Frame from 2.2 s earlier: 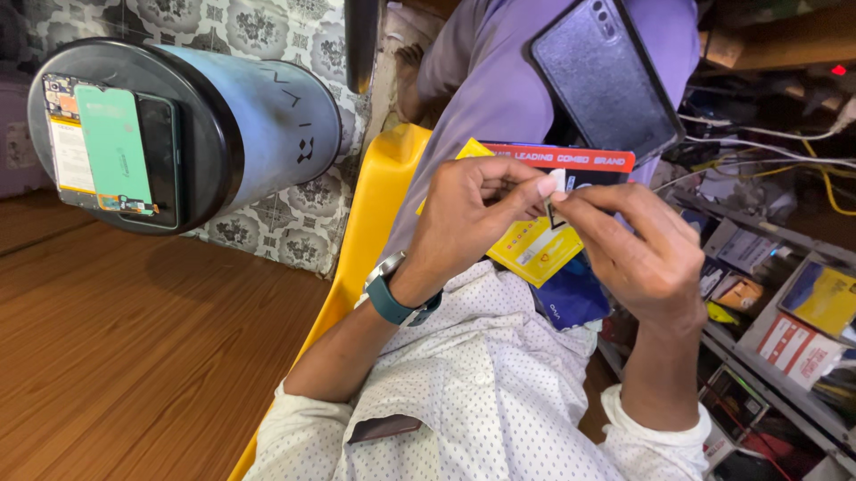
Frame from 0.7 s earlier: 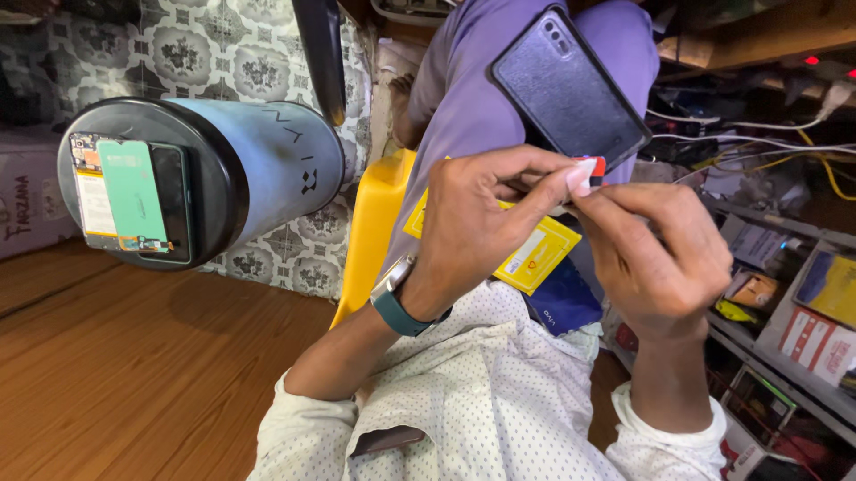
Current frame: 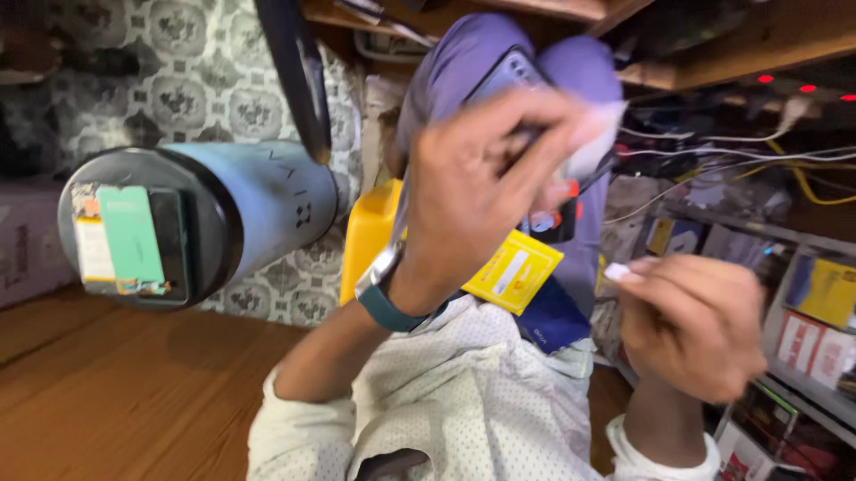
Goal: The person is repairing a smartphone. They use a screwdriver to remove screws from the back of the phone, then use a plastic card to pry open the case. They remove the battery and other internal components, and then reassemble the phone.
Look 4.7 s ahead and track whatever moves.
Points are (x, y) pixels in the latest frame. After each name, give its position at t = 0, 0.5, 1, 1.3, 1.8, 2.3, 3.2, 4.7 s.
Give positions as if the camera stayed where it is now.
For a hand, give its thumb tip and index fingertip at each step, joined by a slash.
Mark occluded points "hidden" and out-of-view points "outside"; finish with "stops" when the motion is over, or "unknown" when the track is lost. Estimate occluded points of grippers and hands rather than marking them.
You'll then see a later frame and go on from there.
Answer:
small SIM tray with white SIM card: (617, 273) (695, 285) (630, 241) (567, 202) (536, 187) (530, 185) (538, 198) (528, 203)
right hand: (625, 257)/(640, 272) (686, 266)/(715, 291) (639, 238)/(650, 267) (579, 210)/(579, 221) (541, 203)/(548, 184) (553, 204)/(555, 192) (546, 212)/(558, 178) (541, 219)/(545, 211)

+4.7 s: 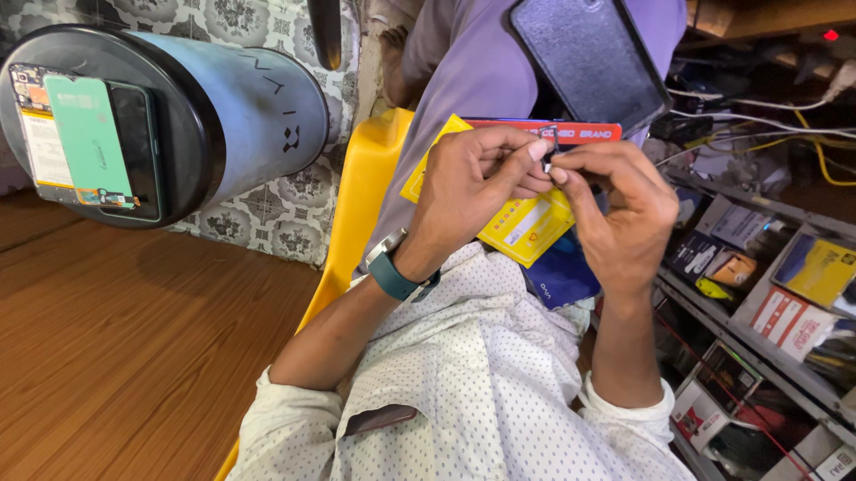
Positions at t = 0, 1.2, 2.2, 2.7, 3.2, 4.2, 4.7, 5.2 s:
small SIM tray with white SIM card: (548, 148) (541, 141) (556, 147) (564, 158) (559, 167) (566, 172) (613, 171) (645, 163)
smartphone with red and black printed screen film: (551, 138) (551, 138) (551, 138) (551, 138) (551, 138) (551, 138) (555, 149) (557, 157)
yellow tempered glass packet: (508, 211) (508, 211) (508, 211) (508, 211) (508, 211) (508, 211) (496, 189) (495, 211)
left hand: (536, 146)/(549, 145) (533, 146)/(537, 146) (548, 161)/(551, 146) (550, 167)/(554, 146) (542, 176)/(547, 153) (554, 185)/(547, 167) (526, 174)/(532, 141) (534, 176)/(546, 113)
right hand: (559, 168)/(566, 159) (593, 159)/(598, 150) (577, 166)/(575, 152) (570, 176)/(598, 135) (566, 182)/(585, 145) (568, 183)/(598, 160) (624, 179)/(665, 159) (659, 176)/(704, 156)

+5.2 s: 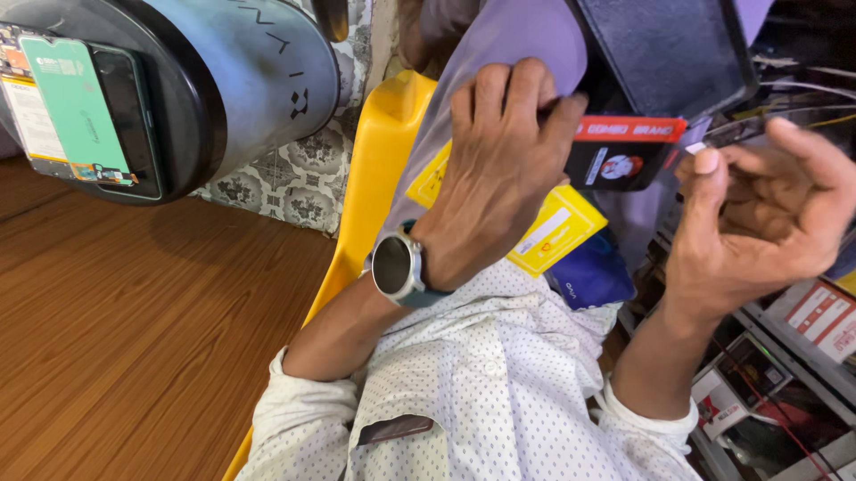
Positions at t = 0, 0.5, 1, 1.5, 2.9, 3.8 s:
small SIM tray with white SIM card: (698, 147) (694, 196) (652, 182) (650, 175) (667, 129) (643, 166)
smartphone with red and black printed screen film: (602, 147) (589, 178) (586, 176) (582, 170) (596, 155) (588, 162)
yellow tempered glass packet: (524, 208) (535, 210) (542, 210) (538, 208) (547, 193) (546, 202)
left hand: (567, 159)/(589, 88) (542, 187)/(561, 164) (544, 187)/(561, 160) (561, 178)/(562, 153) (566, 161)/(577, 131) (574, 168)/(575, 142)
right hand: (712, 163)/(773, 143) (696, 193)/(751, 185) (647, 176)/(686, 190) (647, 170)/(685, 178) (672, 136)/(706, 103) (635, 177)/(666, 171)

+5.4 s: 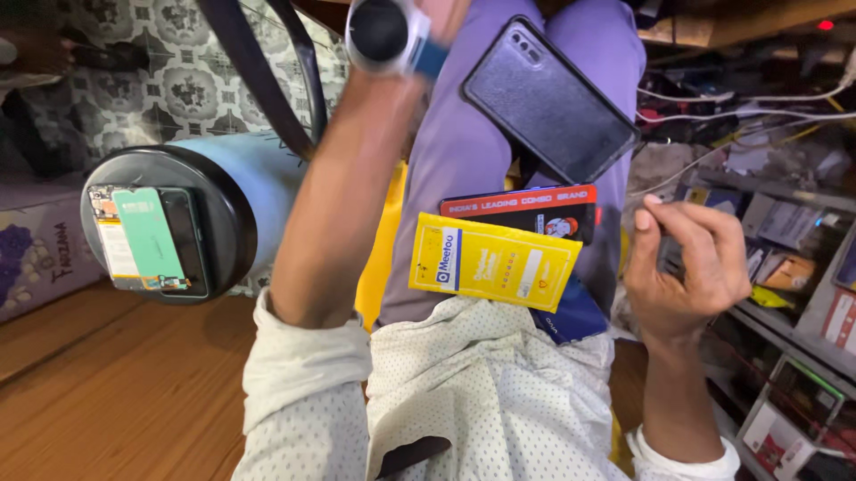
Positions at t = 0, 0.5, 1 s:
right hand: (650, 203)/(655, 205) (644, 215)/(654, 215) (649, 221)/(661, 223)

